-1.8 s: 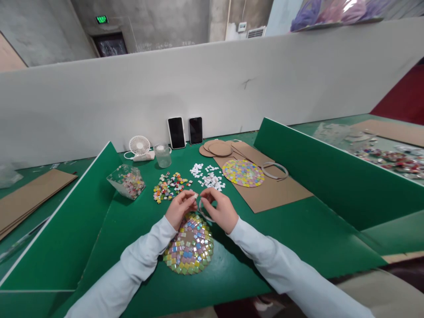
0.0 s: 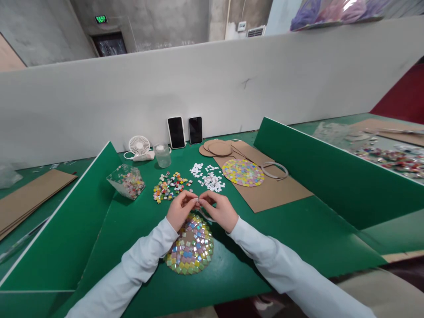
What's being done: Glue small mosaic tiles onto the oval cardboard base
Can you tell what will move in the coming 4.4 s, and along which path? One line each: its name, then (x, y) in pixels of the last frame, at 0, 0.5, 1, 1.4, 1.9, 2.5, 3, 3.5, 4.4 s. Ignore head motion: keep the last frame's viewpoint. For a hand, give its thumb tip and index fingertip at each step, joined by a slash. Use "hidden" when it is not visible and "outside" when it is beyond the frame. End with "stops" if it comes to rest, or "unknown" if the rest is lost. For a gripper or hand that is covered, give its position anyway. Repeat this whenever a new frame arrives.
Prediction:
small pale mosaic tile: (197, 201) (200, 202) (199, 202) (199, 201) (191, 194) (179, 204) (184, 216) (189, 226) (191, 232)
left hand: (199, 200)/(197, 199) (199, 204)/(201, 205) (202, 201)/(198, 201) (200, 200)/(196, 199) (193, 195)/(193, 194) (181, 202)/(180, 203) (187, 216)/(185, 213) (191, 225)/(189, 222) (193, 234)/(192, 230)
right hand: (201, 200)/(200, 203) (202, 203)/(203, 208) (202, 200)/(203, 205) (201, 199)/(202, 203) (203, 198)/(201, 199) (212, 192)/(210, 196) (211, 196)/(207, 198) stops

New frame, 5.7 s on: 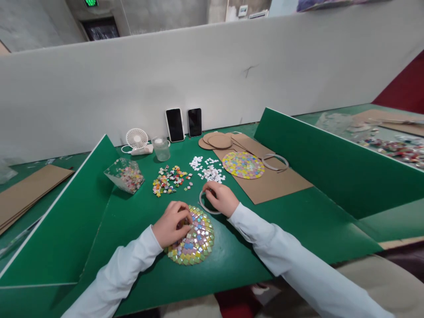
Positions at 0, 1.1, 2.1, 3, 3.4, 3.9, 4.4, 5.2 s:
left hand: (189, 225)/(192, 225) (192, 225)/(192, 225) (193, 224)/(193, 225) (176, 216)/(188, 224) (177, 219)/(191, 226) (185, 223)/(192, 226) (193, 225)/(192, 227) (193, 226)/(193, 229)

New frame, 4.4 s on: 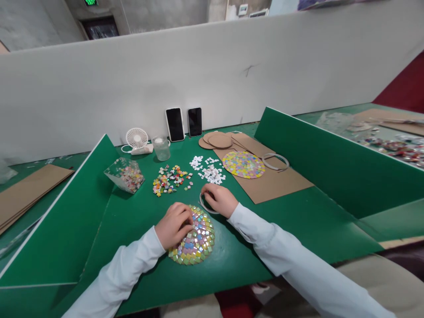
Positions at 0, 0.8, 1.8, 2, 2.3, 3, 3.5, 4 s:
left hand: (193, 225)/(192, 226) (194, 226)/(193, 229) (184, 221)/(195, 227) (179, 210)/(189, 212) (174, 203)/(179, 203) (170, 200)/(173, 193) (169, 199)/(171, 195) (165, 197)/(168, 190)
right hand: (206, 194)/(201, 196) (205, 194)/(201, 196) (206, 194)/(202, 196) (206, 194)/(201, 195) (206, 194)/(201, 196) (202, 194)/(201, 198) (195, 205)/(196, 204) (200, 198)/(198, 201)

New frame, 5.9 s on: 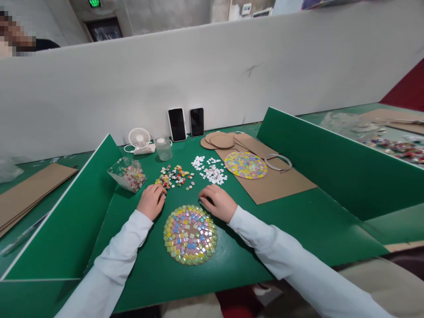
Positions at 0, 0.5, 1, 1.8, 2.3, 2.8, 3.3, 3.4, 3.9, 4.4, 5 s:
small mosaic tile with white backing: hidden (160, 186) (164, 188) (169, 191) (176, 196) (191, 198) (195, 200) (197, 199) (195, 204) (189, 210) (189, 209)
left hand: (163, 193)/(166, 195) (158, 187)/(160, 189) (164, 189)/(165, 189) (169, 193)/(170, 193) (177, 197)/(176, 194) (180, 199)/(195, 199) (177, 197)/(194, 201) (177, 196)/(192, 201) (183, 205)/(185, 207) (187, 210)/(188, 212) (186, 209)/(187, 211)
right hand: (202, 197)/(200, 200) (202, 197)/(200, 201) (202, 197)/(200, 201) (202, 197)/(200, 201) (202, 197)/(200, 200) (195, 203)/(191, 199) (195, 199)/(194, 198) (197, 198)/(196, 197) (196, 203)/(195, 200) (188, 213)/(192, 208) (191, 211)/(190, 208)

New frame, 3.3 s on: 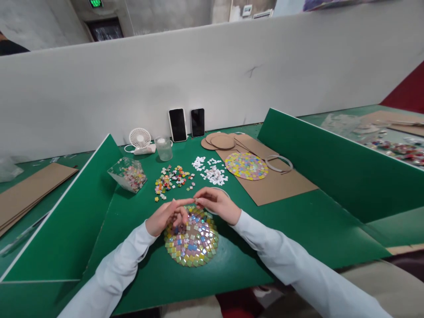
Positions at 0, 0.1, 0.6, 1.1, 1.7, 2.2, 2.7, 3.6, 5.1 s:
small mosaic tile with white backing: (195, 201) (197, 200) (196, 205) (189, 211) stops
left hand: (178, 198)/(195, 202) (178, 197)/(193, 202) (183, 206)/(186, 208) (187, 211)/(189, 213) (186, 210)/(188, 212) (187, 211)/(188, 213) (186, 213)/(186, 218) (187, 212)/(186, 218) (189, 210)/(187, 217)
right hand: (196, 200)/(195, 199) (198, 199)/(196, 198) (197, 204)/(196, 201) (189, 214)/(193, 209) (192, 212)/(191, 209) (193, 212)/(191, 211) (191, 213)/(190, 214) (191, 215)/(191, 214) (188, 214)/(193, 211)

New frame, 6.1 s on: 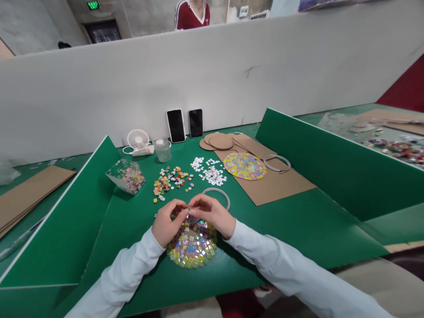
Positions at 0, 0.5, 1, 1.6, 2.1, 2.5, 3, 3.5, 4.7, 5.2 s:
left hand: (187, 209)/(186, 210) (185, 208)/(187, 205) (186, 212)/(188, 215) (185, 209)/(186, 213) (180, 204)/(181, 204) (188, 209)/(183, 212) (185, 206)/(185, 215) (189, 214)/(189, 207) (186, 210)/(187, 209) (186, 209)/(187, 209)
right hand: (189, 213)/(191, 207) (188, 213)/(192, 207) (190, 214)/(190, 214) (188, 212)/(191, 209) (194, 204)/(195, 202) (192, 206)/(192, 205) (191, 210)/(189, 208) (190, 211)/(195, 208) (207, 206)/(199, 204) (208, 206)/(200, 206)

